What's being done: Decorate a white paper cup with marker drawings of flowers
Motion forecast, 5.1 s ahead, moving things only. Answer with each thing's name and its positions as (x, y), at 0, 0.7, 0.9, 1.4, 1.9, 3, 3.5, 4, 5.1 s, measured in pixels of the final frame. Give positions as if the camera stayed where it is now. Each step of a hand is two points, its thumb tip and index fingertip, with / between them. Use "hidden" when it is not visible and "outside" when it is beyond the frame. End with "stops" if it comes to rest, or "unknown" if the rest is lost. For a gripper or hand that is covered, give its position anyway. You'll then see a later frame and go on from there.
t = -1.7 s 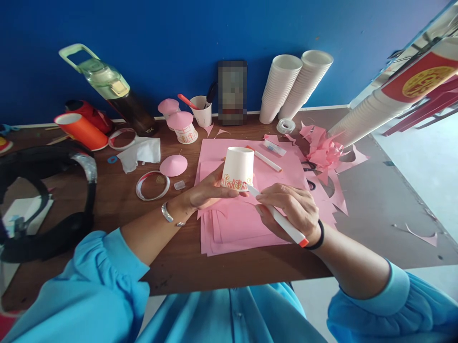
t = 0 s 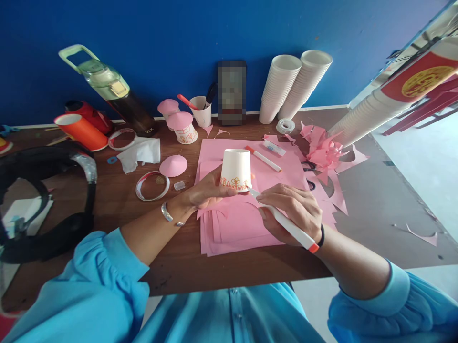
left hand: (241, 193)/(252, 169) (241, 192)/(251, 169) (242, 195)/(251, 176) (243, 194)/(251, 178) (241, 194)/(247, 180) (242, 194)/(248, 178) (242, 191)/(251, 171) (243, 195)/(249, 175) (237, 190)/(247, 173)

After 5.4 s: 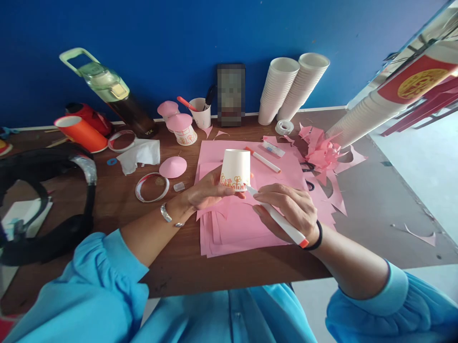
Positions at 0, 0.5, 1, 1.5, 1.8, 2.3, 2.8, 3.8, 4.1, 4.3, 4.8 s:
white marker with orange end: (276, 216) (274, 214) (277, 215) (276, 217) (279, 219) (276, 220) (281, 210) (280, 214) (280, 212) (279, 210) (281, 195)
right hand: (256, 203)/(255, 199) (256, 201)/(254, 199) (257, 201)/(255, 199) (258, 201)/(255, 203) (258, 203)/(255, 204) (256, 205)/(253, 206) (264, 204)/(258, 191) (261, 205)/(257, 195) (261, 207)/(257, 192) (260, 207)/(257, 189) (263, 193)/(259, 180)

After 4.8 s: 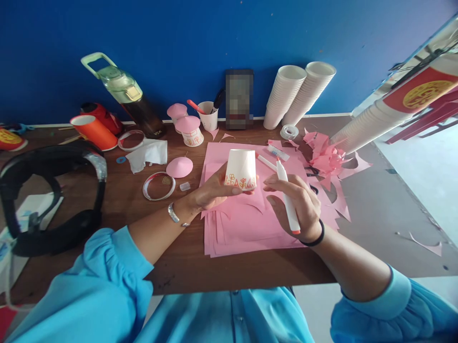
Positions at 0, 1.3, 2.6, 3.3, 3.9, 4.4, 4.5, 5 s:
white paper cup with orange drawings: (241, 170) (246, 169) (250, 174) (248, 172) (247, 173) (239, 167) stops
white marker with orange end: (287, 197) (280, 192) (282, 181) (279, 177) (278, 177) (277, 175) (279, 175) (280, 180)
left hand: (241, 192)/(249, 175) (235, 182)/(253, 174) (239, 193)/(253, 172) (243, 187)/(252, 169) (245, 192)/(255, 176) (246, 189)/(246, 166) (246, 186)/(245, 165) (247, 185)/(239, 161)
right hand: (268, 195)/(266, 182) (263, 186)/(262, 187) (251, 197)/(265, 173) (252, 193)/(266, 167) (250, 196)/(264, 169) (253, 188)/(263, 163) (258, 183)/(264, 166) (267, 182)/(261, 167)

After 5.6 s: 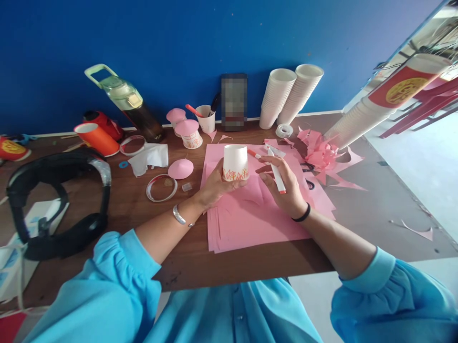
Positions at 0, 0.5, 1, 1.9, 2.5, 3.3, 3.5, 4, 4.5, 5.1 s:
white paper cup with orange drawings: (235, 163) (229, 157) (230, 158) (231, 159) (227, 157) (231, 157) (228, 157) (226, 158) (231, 161) (235, 164)
white marker with orange end: (276, 171) (270, 172) (290, 162) (256, 158) (259, 158) (258, 159) (260, 160) (262, 156) (273, 154) (274, 180)
left hand: (247, 182)/(238, 162) (242, 173)/(233, 158) unknown
right hand: (260, 174)/(260, 162) (256, 178)/(256, 165) (271, 167)/(272, 156) (238, 170)/(242, 149) (242, 169)/(247, 148) (237, 178)/(245, 152) (241, 174)/(246, 151) (248, 160)/(251, 148) (263, 147)/(255, 142) (255, 170)/(254, 167)

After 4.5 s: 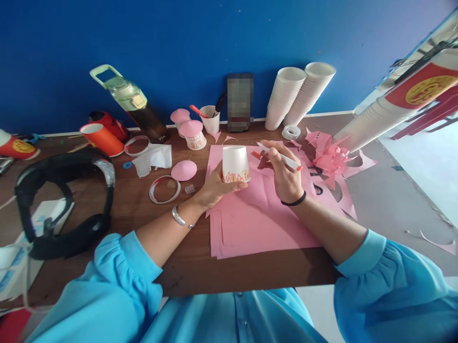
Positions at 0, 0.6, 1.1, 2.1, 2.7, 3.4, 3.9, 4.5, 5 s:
white paper cup with orange drawings: (235, 164) (240, 167) (241, 167) (243, 167) (244, 167) (242, 168) stops
white marker with orange end: (281, 157) (282, 187) (279, 191) (265, 195) (261, 191) (266, 189) (273, 188) (278, 187) (276, 192)
right hand: (270, 150)/(261, 145) (261, 175)/(260, 172) (260, 180)/(259, 180) (252, 179)/(248, 181) (248, 179)/(245, 179) (253, 177)/(249, 176) (258, 174)/(254, 174) (261, 173)/(259, 173) (260, 178)/(257, 180)

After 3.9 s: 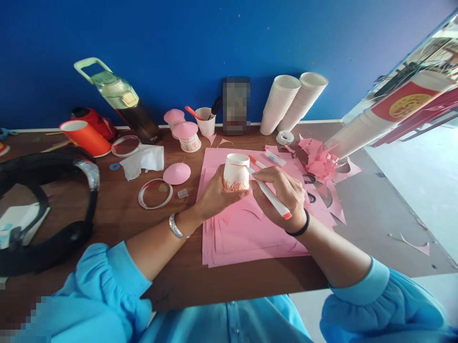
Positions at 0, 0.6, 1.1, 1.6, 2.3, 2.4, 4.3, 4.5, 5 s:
white marker with orange end: (270, 195) (275, 194) (272, 199) (271, 200) (251, 205) (250, 205) (259, 204) stops
right hand: (255, 180)/(251, 180) (258, 179)/(256, 180) (257, 184)/(254, 186) (256, 187)/(253, 190) (243, 189)/(240, 189) (243, 188)/(239, 188) (251, 191)/(245, 191) stops

